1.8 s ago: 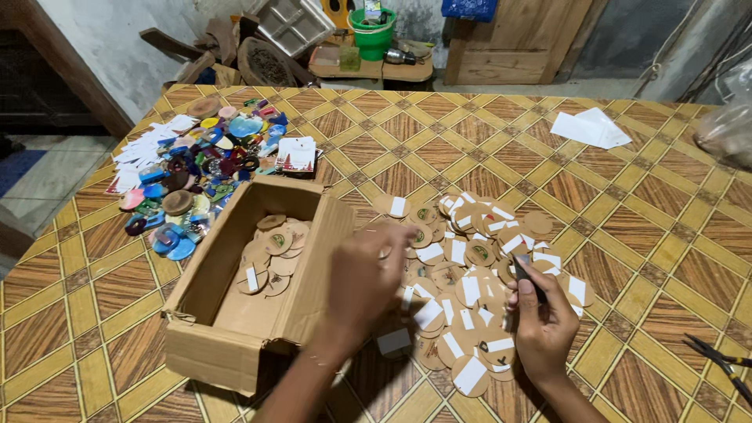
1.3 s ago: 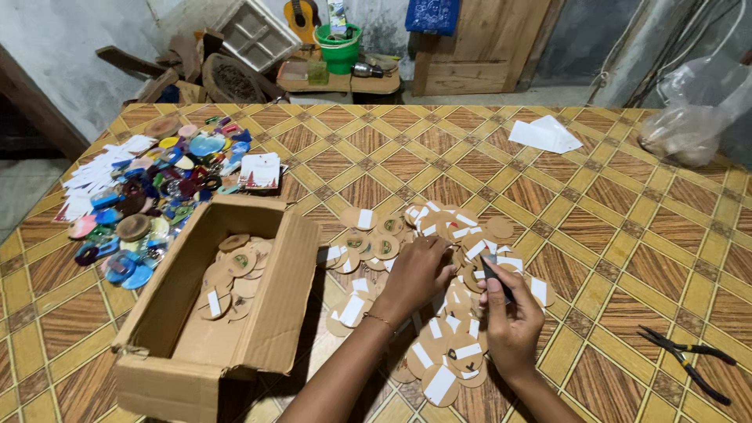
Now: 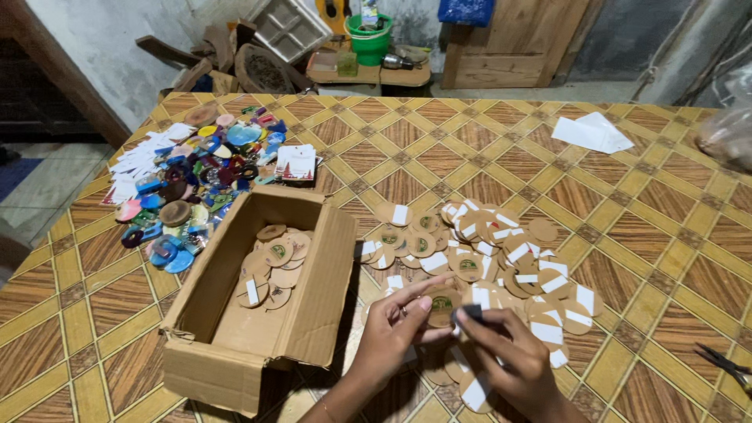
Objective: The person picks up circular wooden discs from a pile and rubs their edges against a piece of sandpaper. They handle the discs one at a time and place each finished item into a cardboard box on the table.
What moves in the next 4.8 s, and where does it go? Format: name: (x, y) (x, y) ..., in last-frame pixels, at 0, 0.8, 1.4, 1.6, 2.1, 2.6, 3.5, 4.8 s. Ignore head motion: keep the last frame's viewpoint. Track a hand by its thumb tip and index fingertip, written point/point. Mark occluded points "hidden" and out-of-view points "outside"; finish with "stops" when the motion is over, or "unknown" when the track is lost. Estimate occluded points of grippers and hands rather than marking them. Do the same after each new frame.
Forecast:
small dark gray piece of sandpaper: (469, 315) (458, 336) (455, 347) (478, 320) (478, 335) (483, 346) (494, 325) (501, 328)
round wooden disc with green logo: (441, 307) (446, 317) (450, 318) (449, 319) (453, 321) (459, 328) (468, 332) hidden
left hand: (431, 300)/(446, 280) (437, 311)/(452, 297) (438, 314)/(453, 297) (440, 313)/(453, 296) (443, 319)/(454, 299) (446, 324)/(449, 303) (448, 335)/(463, 311) (450, 359)/(471, 334)
right hand: (468, 338)/(460, 314) (458, 367)/(454, 336) (473, 362)/(455, 343) (490, 332)/(475, 319) (479, 352)/(475, 330) (483, 356)/(480, 340) (492, 341)/(489, 316) (495, 342)/(493, 321)

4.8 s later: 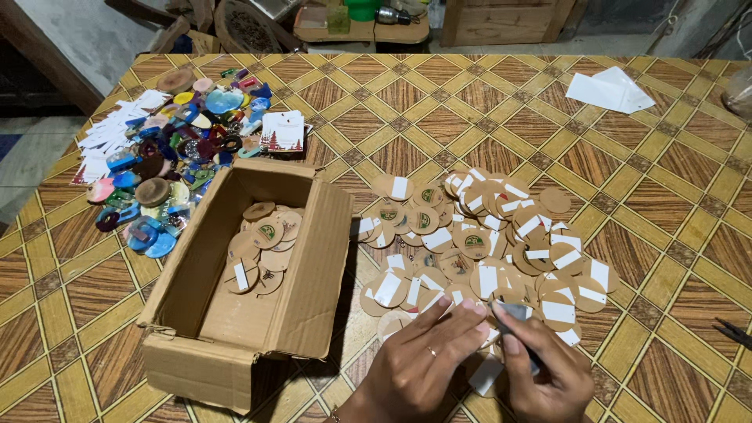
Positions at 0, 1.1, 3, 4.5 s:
small dark gray piece of sandpaper: (513, 317) (520, 309) hidden (471, 297)
left hand: (460, 361)/(482, 329) (472, 357)/(484, 326) (449, 310)/(455, 298) (448, 317)/(453, 296)

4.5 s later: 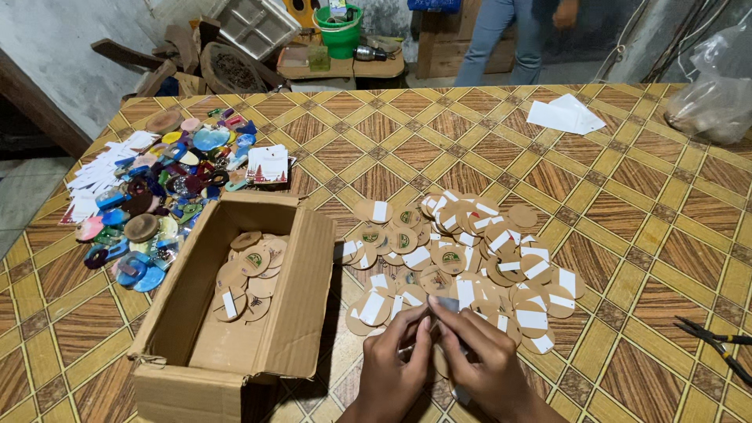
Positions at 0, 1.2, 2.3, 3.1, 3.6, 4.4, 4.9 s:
small dark gray piece of sandpaper: (447, 308) (454, 305) (437, 319) (454, 299) (448, 302) (430, 318) (428, 316)
round wooden disc with green logo: (432, 325) (436, 318) (418, 340) (429, 310) (425, 312) (423, 307) (422, 307)
left hand: (427, 328)/(431, 308) (433, 330)/(435, 307) (430, 335)/(435, 321) (419, 307)/(425, 298) (417, 308)/(422, 292) (414, 306)/(415, 297) (411, 309)/(408, 303)
right hand: (447, 327)/(433, 300) (446, 319)/(438, 293) (437, 335)/(425, 312) (457, 308)/(443, 279) (452, 326)/(440, 300) (429, 340)/(423, 314) (434, 334)/(422, 310)

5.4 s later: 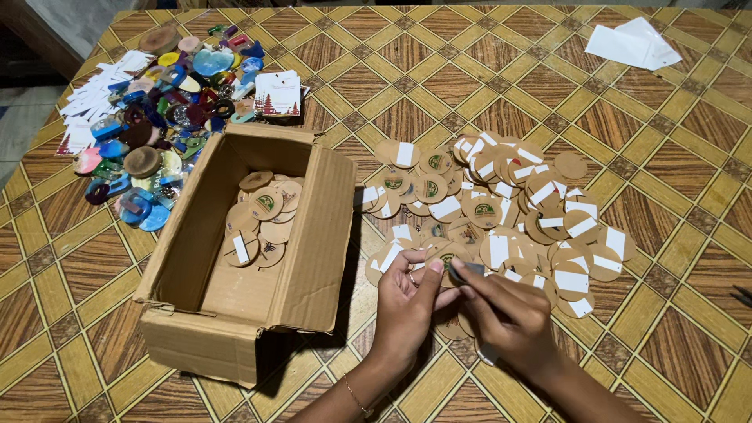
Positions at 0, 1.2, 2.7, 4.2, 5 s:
small dark gray piece of sandpaper: (468, 271) (487, 255) (490, 258) (477, 274) (485, 262)
round wooden disc with green logo: (452, 264) (464, 275) (471, 285) (453, 286) (459, 277)
left hand: (438, 263)/(433, 259) (455, 275)/(446, 274) (469, 288)/(465, 285) (462, 276)/(461, 284) (468, 289)/(455, 243)
right hand: (468, 288)/(460, 263) (492, 266)/(476, 243) (487, 278)/(472, 254) (481, 282)/(485, 234) (485, 283)/(498, 286)

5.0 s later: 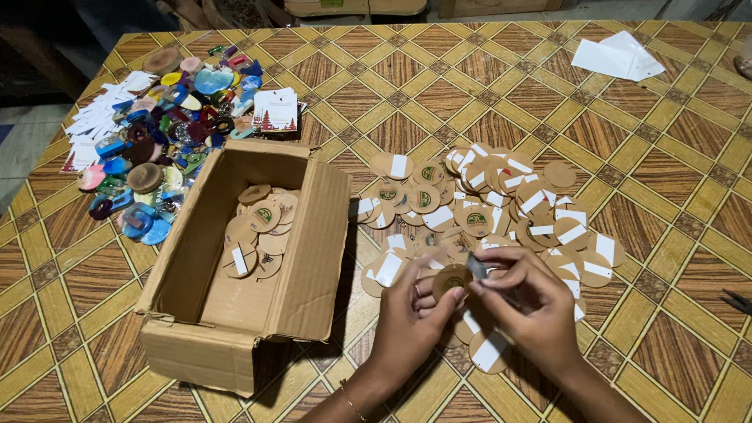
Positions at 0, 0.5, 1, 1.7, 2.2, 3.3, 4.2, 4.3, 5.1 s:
small dark gray piece of sandpaper: (477, 268) (479, 280) (464, 300) (463, 302) (476, 279) (468, 286) (462, 284) (459, 292) (466, 293)
round wooden disc with green logo: (452, 283) (454, 290) (447, 310) (452, 306) (455, 304) (451, 310) hidden hidden hidden
left hand: (461, 294)/(448, 250) (460, 300)/(463, 253) (460, 311)/(467, 267) (459, 318)/(472, 297) (466, 307)/(458, 321) (460, 313)/(452, 308) (454, 303)/(460, 261) (453, 309)/(460, 263) (455, 309)/(467, 288)
right hand: (477, 289)/(489, 291) (475, 294)/(472, 268) (470, 311)/(460, 289) (468, 326)/(459, 294) (478, 294)/(471, 269) (471, 309)/(463, 283) (471, 302)/(463, 278) (467, 308)/(460, 282) (470, 308)/(461, 286)

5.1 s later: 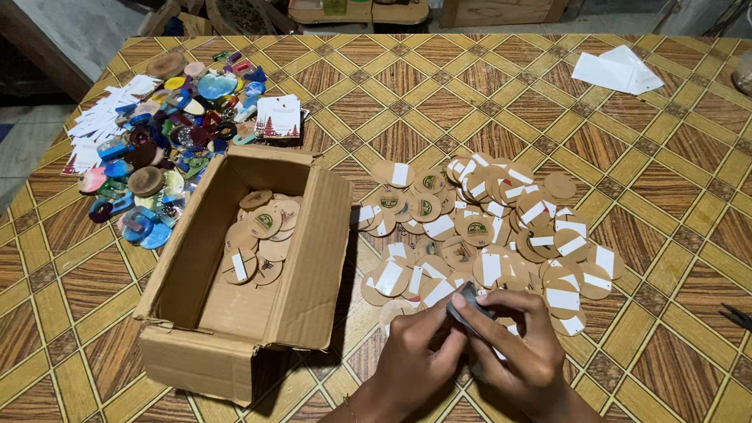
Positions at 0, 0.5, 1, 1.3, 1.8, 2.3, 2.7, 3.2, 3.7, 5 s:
small dark gray piece of sandpaper: (468, 305) (467, 308) (467, 308) (467, 307) (467, 308) (466, 308) (466, 308) (466, 308) (472, 296) (465, 289)
left hand: (456, 321)/(469, 300) (457, 319)/(468, 291) (456, 320)/(470, 294) (457, 321)/(469, 295) (457, 321)/(471, 301) (456, 322)/(471, 299) (456, 322)/(470, 305) (458, 323)/(472, 297) (457, 318)/(464, 296) (448, 306)/(457, 296)
right hand: (472, 321)/(463, 299) (473, 321)/(464, 299) (471, 320)/(463, 300) (472, 321)/(464, 300) (473, 323)/(463, 301) (470, 323)/(463, 301) (470, 324)/(463, 302) (474, 325)/(468, 301) (486, 314)/(470, 289) (470, 312)/(457, 281)

